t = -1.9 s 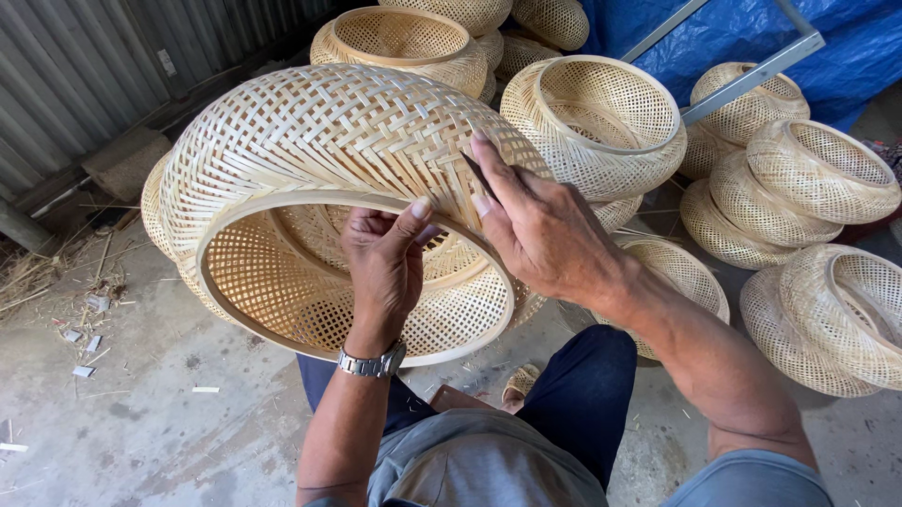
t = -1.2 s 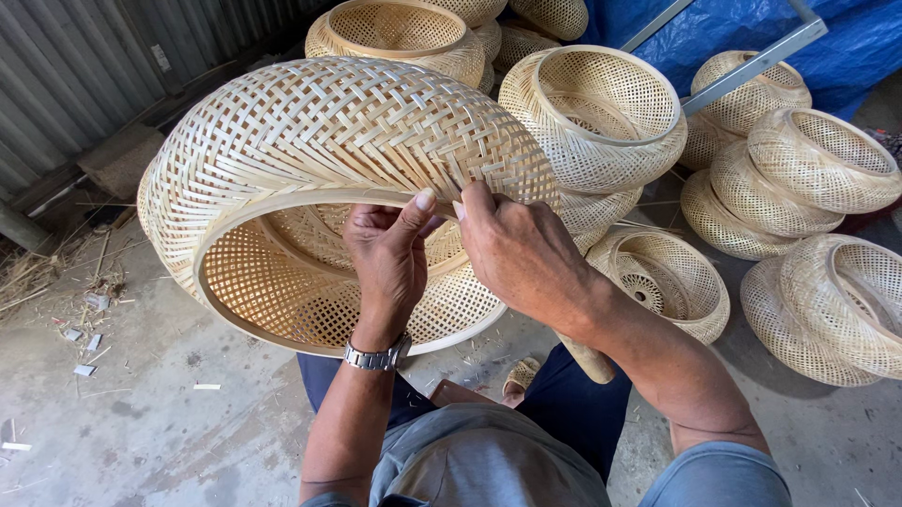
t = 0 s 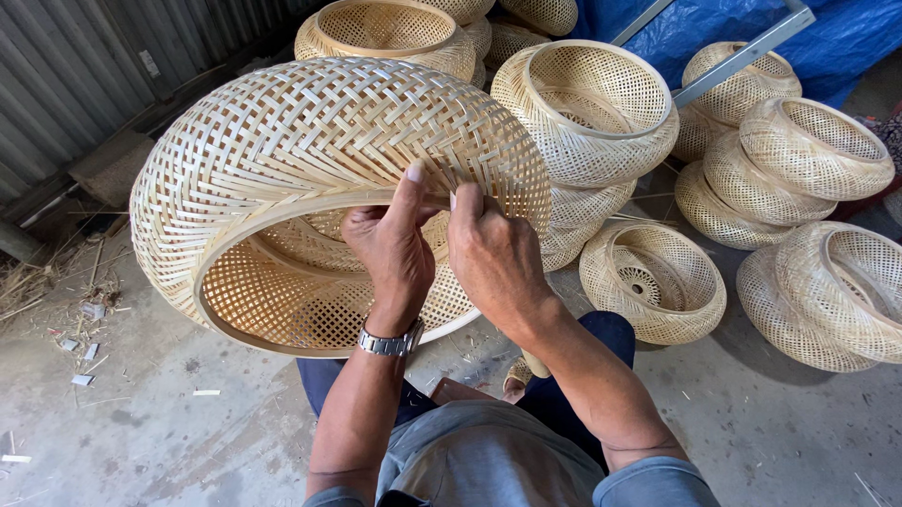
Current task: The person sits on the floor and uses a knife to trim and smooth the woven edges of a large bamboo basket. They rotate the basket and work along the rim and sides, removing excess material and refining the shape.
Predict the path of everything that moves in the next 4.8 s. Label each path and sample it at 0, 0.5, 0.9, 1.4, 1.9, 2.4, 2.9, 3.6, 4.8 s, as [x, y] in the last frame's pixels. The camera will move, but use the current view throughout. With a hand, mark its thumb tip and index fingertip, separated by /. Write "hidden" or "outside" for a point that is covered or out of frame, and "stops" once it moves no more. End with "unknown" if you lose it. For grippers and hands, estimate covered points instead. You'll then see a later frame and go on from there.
wooden-handled knife: [537, 362] [528, 354] [519, 348] [458, 167] [465, 168] [462, 165] [491, 222] [437, 216] [510, 203]
left hand: [410, 175]/[412, 176] [412, 168]/[416, 171] [415, 164]/[419, 169] [411, 161]/[415, 164] [415, 161]/[419, 162] [414, 155]/[419, 165] [388, 163]/[386, 165] [393, 170]/[397, 172] [386, 174]/[386, 171]
right hand: [455, 203]/[465, 208] [457, 193]/[465, 198] [459, 188]/[466, 195] [457, 180]/[467, 188] [463, 181]/[465, 194] [458, 180]/[465, 194] [459, 216]/[463, 176] [427, 242]/[441, 163] [470, 210]/[464, 170]

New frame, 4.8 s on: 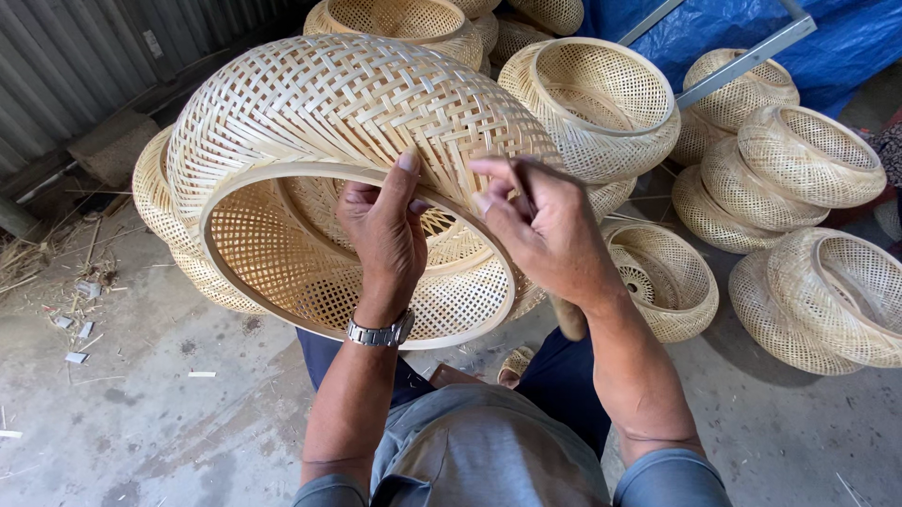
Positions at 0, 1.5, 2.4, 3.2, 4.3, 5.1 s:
large woven bamboo basket: [364, 183] [375, 192] [344, 173] [314, 164] stops
wooden-handled knife: [521, 192] [542, 141] [545, 162] [467, 185] [482, 166] [446, 205]
left hand: [400, 160]/[401, 157] [389, 173]/[398, 174] [308, 113]/[314, 110] [293, 147]/[296, 146] [323, 165]/[331, 147] [359, 162]/[374, 149]
right hand: [483, 197]/[478, 158] [487, 191]/[522, 114] [486, 194]/[514, 147] [429, 204]/[437, 164] [491, 185]/[482, 118] [434, 222]/[444, 143]

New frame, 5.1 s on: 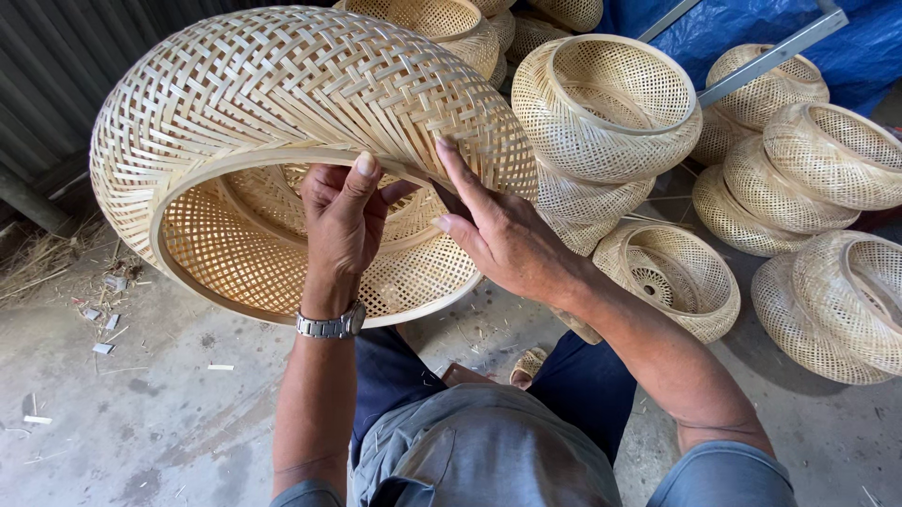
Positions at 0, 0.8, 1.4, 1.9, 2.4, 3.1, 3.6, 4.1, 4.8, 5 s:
large woven bamboo basket: [313, 161] [299, 163] [308, 171] [311, 173] [317, 177] [316, 177] [319, 178] [321, 177] [330, 177] [331, 178]
wooden-handled knife: [452, 203] [531, 149] [509, 148] [516, 155] [524, 141] [411, 184] [383, 179] [383, 178] [475, 48] [489, 65]
left hand: [363, 158]/[379, 143] [328, 175]/[342, 169] [233, 203]/[275, 154] [262, 178]/[285, 171] [304, 178]/[311, 174] [325, 173]/[332, 159] [331, 174]/[340, 156] [333, 173]/[342, 158] [319, 175]/[325, 163] [315, 175]/[321, 171]
right hand: [440, 220]/[450, 138] [486, 175]/[519, 101] [456, 210]/[495, 102] [464, 207]/[504, 107] [498, 173]/[512, 99] [435, 209]/[387, 137] [444, 190]/[386, 140] [415, 180]/[376, 141] [475, 73]/[466, 1] [470, 93]/[480, 30]

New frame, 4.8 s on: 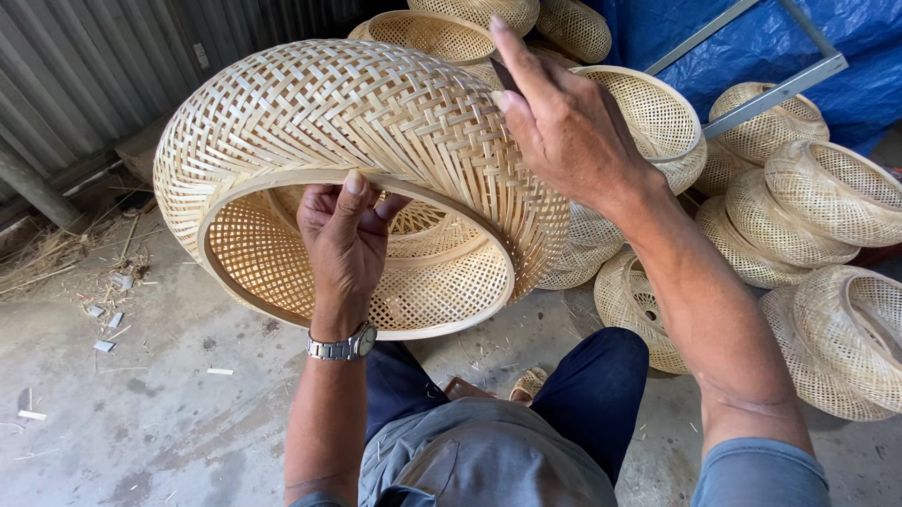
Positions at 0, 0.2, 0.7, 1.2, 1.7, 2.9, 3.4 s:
wooden-handled knife: [505, 76] [514, 92] [521, 102] [472, 129] [460, 137] [440, 160] [459, 152]
left hand: [351, 180]/[357, 170] [347, 180]/[353, 177] [328, 177]/[332, 167] [300, 168]/[304, 162] [329, 169]/[333, 156] [361, 179]/[352, 157] [362, 178]/[354, 159]
right hand: [503, 98]/[500, 35] [496, 116]/[508, 61] [503, 126]/[512, 69] [472, 158]/[472, 81] [445, 182]/[465, 101] [446, 196]/[432, 110] [442, 183]/[412, 124]

